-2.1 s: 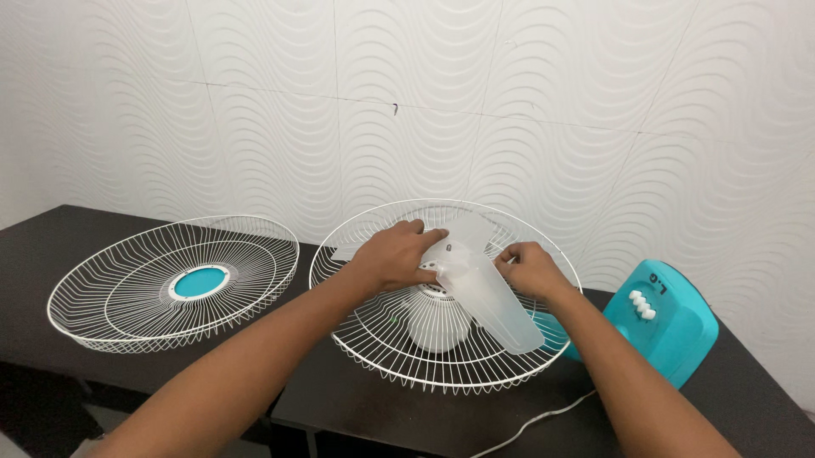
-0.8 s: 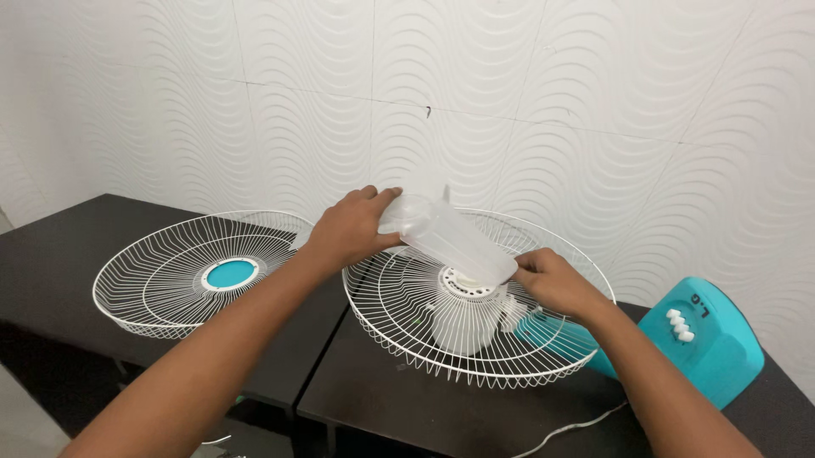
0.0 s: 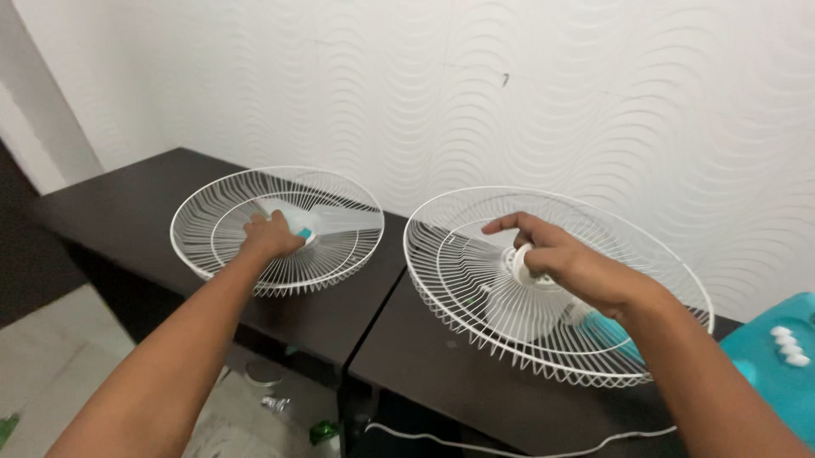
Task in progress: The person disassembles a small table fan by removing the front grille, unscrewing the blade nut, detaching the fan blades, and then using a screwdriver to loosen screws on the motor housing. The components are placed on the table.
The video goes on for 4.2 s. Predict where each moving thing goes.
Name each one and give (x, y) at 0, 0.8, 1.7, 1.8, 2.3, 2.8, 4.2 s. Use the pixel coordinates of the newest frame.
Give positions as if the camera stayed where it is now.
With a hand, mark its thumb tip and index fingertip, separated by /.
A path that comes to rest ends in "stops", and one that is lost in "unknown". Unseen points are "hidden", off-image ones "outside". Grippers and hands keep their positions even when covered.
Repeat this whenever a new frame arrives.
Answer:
round white blade cap nut: (523, 263) (316, 248) (309, 253) stops
left hand: (307, 236)/(273, 211) (306, 268)/(321, 238) (333, 235)/(319, 217) (383, 219)/(376, 200) (517, 284)/(522, 250) (518, 277)/(526, 251) (518, 286)/(503, 270)
right hand: (522, 269)/(489, 232) (323, 269)/(318, 263) (389, 364)/(395, 343) (480, 300)/(488, 283) (541, 279)/(548, 259) (542, 273)/(545, 259) (560, 263)/(548, 256)

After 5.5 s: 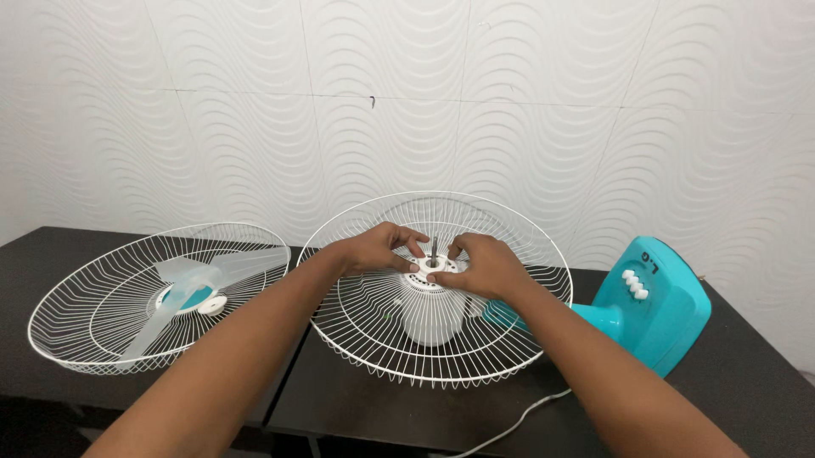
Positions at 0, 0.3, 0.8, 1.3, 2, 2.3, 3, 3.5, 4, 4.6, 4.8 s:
left hand: (415, 275)/(420, 264) (419, 281)/(413, 272) (426, 279)/(432, 248) (438, 287)/(418, 255) (422, 285)/(416, 274) (433, 283)/(421, 259) (423, 259)/(421, 268) (423, 275)/(423, 261) (430, 263)/(425, 248) (421, 258)/(419, 255) (421, 273)/(426, 253)
right hand: (436, 284)/(456, 262) (448, 283)/(455, 259) (450, 269)/(452, 254) (448, 261)/(453, 253) (450, 264)/(451, 254) (453, 260)/(454, 251) (445, 275)/(454, 258) (436, 287)/(458, 259) (448, 260)/(452, 251) (440, 284)/(451, 257) (447, 271)/(452, 257)

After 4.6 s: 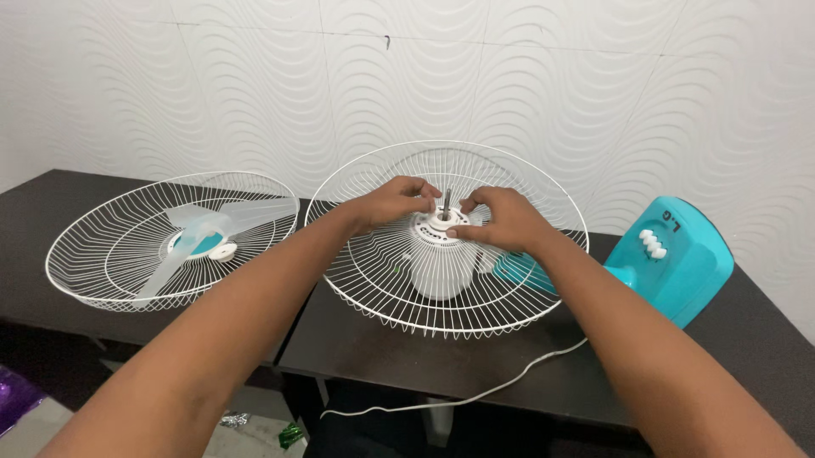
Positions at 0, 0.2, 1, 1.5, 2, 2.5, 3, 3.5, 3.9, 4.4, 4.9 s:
left hand: (434, 213)/(432, 211) (433, 228)/(439, 209) (419, 222)/(434, 215) (415, 222)/(433, 210) (415, 223)/(440, 202) (418, 222)/(436, 208) (416, 224)/(434, 209) (415, 225)/(436, 207) (420, 225)/(439, 207) (422, 223)/(431, 218) (426, 219)/(426, 215)
right hand: (452, 240)/(465, 214) (459, 228)/(466, 214) (461, 216)/(467, 209) (458, 230)/(465, 213) (458, 232)/(467, 215) (457, 238)/(469, 219) (458, 237)/(470, 220) (458, 238)/(470, 220) (456, 236)/(470, 220) (458, 236)/(469, 220) (463, 213)/(466, 212)

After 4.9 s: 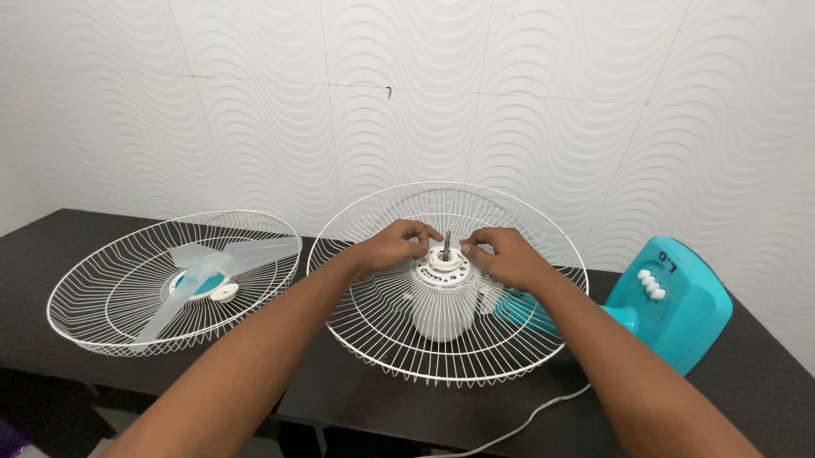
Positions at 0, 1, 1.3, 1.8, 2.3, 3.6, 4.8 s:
white ring-shaped grille lock nut: (446, 257) (447, 254) (445, 240) (446, 226) (390, 220) hidden (220, 320)
white wire rear grille with perforated hub: (444, 270) (444, 270) (444, 270) (444, 270) (444, 270) (436, 262) (435, 223)
left hand: (427, 256)/(427, 252) (444, 275)/(441, 247) (448, 262)/(440, 233) (449, 245)/(447, 219) (398, 236)/(396, 207) (272, 268)/(255, 262) (377, 309)/(403, 299)
right hand: (463, 250)/(466, 248) (466, 259)/(470, 255) (468, 250)/(468, 246) (456, 245)/(459, 219) (430, 292)/(443, 255) (414, 375)/(405, 335) (529, 325)/(493, 295)

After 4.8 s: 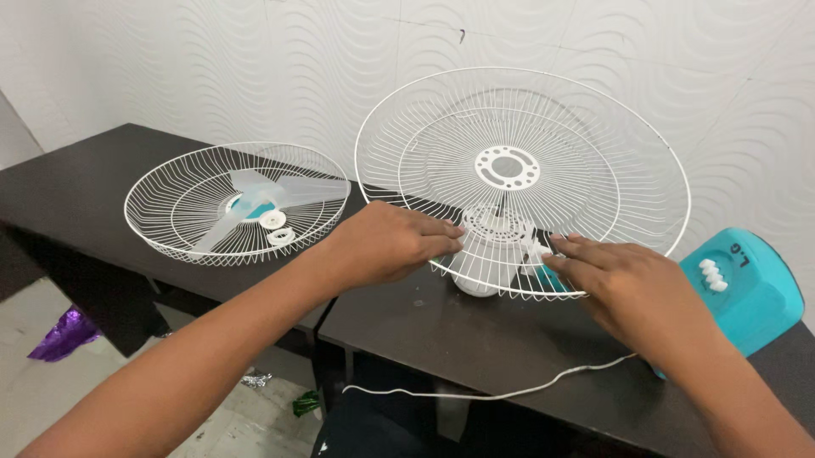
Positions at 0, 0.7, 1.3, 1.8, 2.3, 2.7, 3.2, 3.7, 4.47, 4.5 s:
translucent three-blade fan propeller: (255, 198) (255, 198) (249, 172) (231, 152) (237, 157) (248, 180) (256, 191) (277, 191) stops
round white blade cap nut: (273, 219) (273, 219) (265, 189) (242, 172) (263, 174) (273, 202) (281, 209) (299, 212) stops
white ring-shaped grille lock nut: (281, 237) (281, 237) (272, 200) (246, 181) (265, 188) (277, 218) (285, 226) (301, 230) stops
white wire rear grille with perforated hub: (507, 168) (399, 179) (385, 228) (323, 264) (295, 231) (272, 216) stops
white wire front grille with teal center: (252, 207) (252, 207) (239, 184) (212, 168) (231, 168) (244, 189) (251, 195) (270, 202) stops
teal fan stand with white motor: (611, 294) (611, 294) (611, 294) (611, 294) (611, 294) (611, 294) (611, 294) (611, 294) (548, 248) (545, 247)
left hand: (428, 250)/(455, 244) (257, 229)/(290, 190) (254, 212)/(251, 202) (229, 187)/(220, 181) (247, 205)/(233, 202) (258, 245)/(251, 241) (272, 254)/(263, 249) (435, 274)/(414, 200) (440, 243)/(408, 181) (437, 242)/(405, 180)
right hand: (581, 291)/(547, 255) (488, 262)/(452, 242) (483, 308)/(452, 294) (405, 328)/(388, 322) (355, 293)/(333, 287) (317, 280)/(296, 265) (329, 258)/(334, 240) (556, 298)/(566, 285) (598, 348)/(624, 313) (605, 348)/(622, 315)

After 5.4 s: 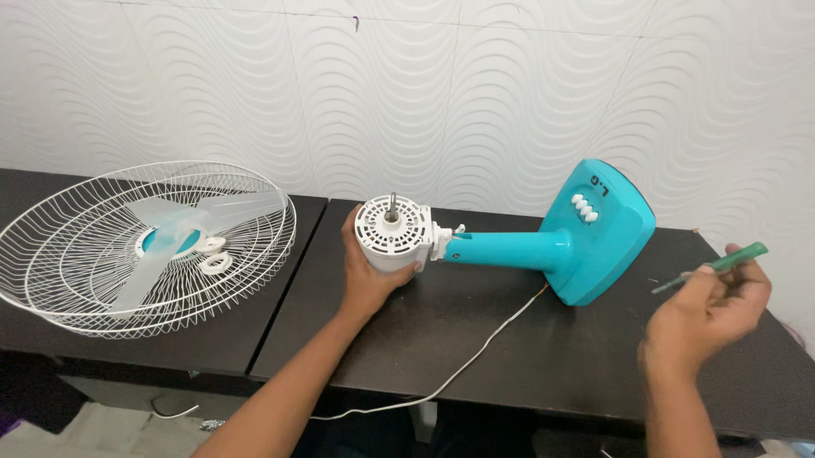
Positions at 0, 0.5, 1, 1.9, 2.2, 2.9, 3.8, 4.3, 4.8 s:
teal fan stand with white motor: (498, 249) (495, 253) (494, 249) (490, 237) (485, 230) (478, 222) stops
green-handled screwdriver: (713, 267) (478, 239) (464, 239) (463, 241) (459, 250) (489, 333) (457, 275) (416, 255) (501, 230)
white power cord: (446, 385) (446, 385) (446, 385) (446, 385) (446, 385) (446, 385) (401, 243) (414, 230) (421, 159)
left hand: (419, 264)/(361, 207) (418, 269)/(357, 209) (416, 268)/(357, 205) (414, 265)/(357, 210) (413, 265)/(354, 208) (402, 245)/(339, 187) (381, 251)/(377, 270) (407, 190)/(414, 177) (366, 202)/(353, 243)
right hand: (703, 272)/(729, 252) (477, 259)/(481, 231) (464, 270)/(466, 238) (464, 251)/(469, 225) (459, 251)/(460, 221) (483, 371)/(473, 346) (424, 278)/(439, 273) (389, 244)/(381, 260) (513, 167)/(493, 179)

